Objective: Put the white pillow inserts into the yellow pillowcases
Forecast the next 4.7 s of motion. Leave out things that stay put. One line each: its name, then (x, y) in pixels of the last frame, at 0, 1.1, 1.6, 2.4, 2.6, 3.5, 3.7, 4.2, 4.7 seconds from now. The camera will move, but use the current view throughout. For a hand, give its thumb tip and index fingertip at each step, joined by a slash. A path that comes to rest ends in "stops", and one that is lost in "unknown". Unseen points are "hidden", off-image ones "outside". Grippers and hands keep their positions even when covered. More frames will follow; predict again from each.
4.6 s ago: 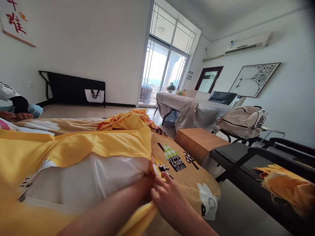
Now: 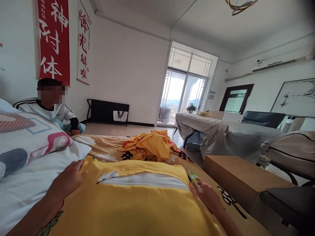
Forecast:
yellow pillowcase: (130, 203) (139, 197) (144, 212) (139, 206) (138, 203) (140, 195) (140, 202) (139, 205) (141, 203)
white pillow insert: (145, 180) (142, 180) (148, 181) (142, 192) (141, 186) (163, 178) (167, 182) (163, 188) (133, 185)
right hand: (192, 182)/(191, 180) (176, 182)/(173, 176) (186, 167)/(184, 173) (177, 190)/(174, 193) (176, 187)/(175, 189) (154, 206)/(151, 186) (152, 204)/(150, 190) (189, 195)/(185, 191) (186, 215)/(179, 199)

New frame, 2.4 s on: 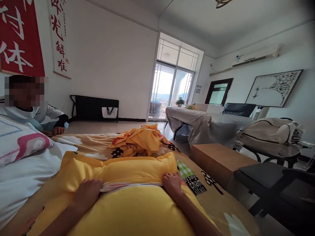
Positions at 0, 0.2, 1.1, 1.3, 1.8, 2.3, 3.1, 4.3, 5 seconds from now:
yellow pillowcase: (130, 200) (129, 197) (130, 190) (130, 197) (129, 200) (130, 197) (125, 191) (126, 191) (123, 201)
white pillow insert: (133, 186) (132, 181) (153, 171) (156, 174) (152, 180) (122, 182) (127, 180) stops
left hand: (98, 185)/(100, 189) (101, 181)/(101, 185) (145, 158)/(144, 164) (150, 162)/(147, 169) (144, 169)/(138, 177) (158, 173)/(157, 173) (176, 195)/(177, 192) (163, 192)/(165, 185) (108, 189)/(107, 195)
right hand: (166, 180)/(164, 183) (166, 177)/(165, 180) (144, 198)/(141, 180) (142, 196)/(140, 183) (176, 183)/(173, 180) (174, 201)/(167, 188) (179, 177)/(176, 180) (182, 180)/(179, 181) (143, 185)/(147, 194)

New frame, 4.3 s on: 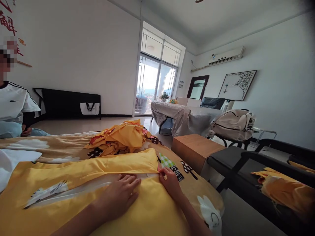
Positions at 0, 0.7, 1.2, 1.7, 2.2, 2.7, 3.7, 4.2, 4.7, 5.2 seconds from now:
yellow pillowcase: (98, 197) (94, 209) (80, 227) (74, 234) (69, 224) (71, 219) (48, 235) outside (64, 231) (77, 230)
white pillow insert: (98, 184) (99, 184) (81, 186) (76, 193) (96, 182) (93, 184) (104, 186) (107, 188) (126, 182) (134, 181)
left hand: (139, 191)/(142, 183) (74, 199)/(74, 206) (53, 187)/(60, 184) (47, 195)/(40, 207) (27, 202)/(24, 210) (12, 214)/(21, 213) outside outside (53, 202)/(70, 192) (70, 183)/(74, 187)
right hand: (162, 173)/(159, 175) (119, 187)/(124, 194) (88, 198)/(98, 193) (73, 213)/(84, 204) (41, 210)/(45, 212) (25, 211)/(30, 215) (47, 196)/(45, 202) (68, 196)/(66, 201) (78, 188)/(74, 197) (82, 190)/(79, 195)

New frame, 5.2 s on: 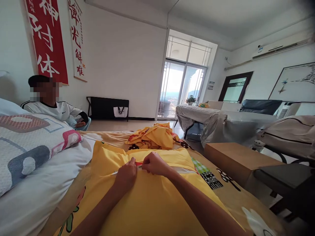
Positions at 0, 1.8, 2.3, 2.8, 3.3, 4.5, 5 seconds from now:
yellow pillowcase: (145, 193) (144, 179) (149, 178) (151, 176) (150, 176) (154, 172) (157, 170)
right hand: (145, 168)/(145, 171) (194, 179)/(190, 182) (195, 181)/(191, 184) (197, 184)/(193, 190) (205, 187)/(201, 190) (199, 185)/(193, 189) (188, 180)/(183, 181)

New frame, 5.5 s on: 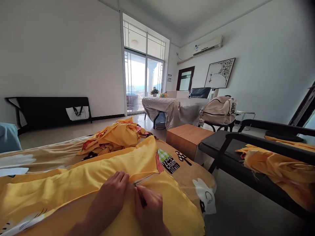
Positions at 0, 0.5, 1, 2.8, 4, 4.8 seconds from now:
yellow pillowcase: (94, 193) (91, 194) (94, 193) (98, 185) (98, 191) (98, 191)
left hand: (122, 184)/(129, 188) (125, 187)/(126, 198) (126, 192)/(128, 202) (159, 167)/(157, 169) (126, 193)/(127, 202) (126, 196)/(128, 206)
right hand: (138, 187)/(134, 195) (146, 192)/(144, 201) (157, 188)/(155, 193) (143, 180)/(139, 187) (153, 196)/(150, 202) (165, 180)/(165, 190)

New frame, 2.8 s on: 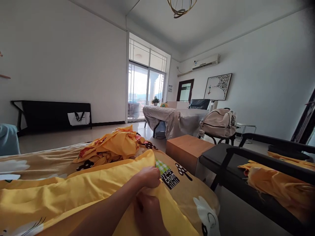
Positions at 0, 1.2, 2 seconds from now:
yellow pillowcase: (91, 200) (90, 207) (90, 207)
left hand: (157, 181)/(155, 184) (121, 211)/(121, 223) (120, 215)/(121, 227)
right hand: (139, 196)/(135, 204) (150, 216)/(146, 223) (162, 198)/(162, 209)

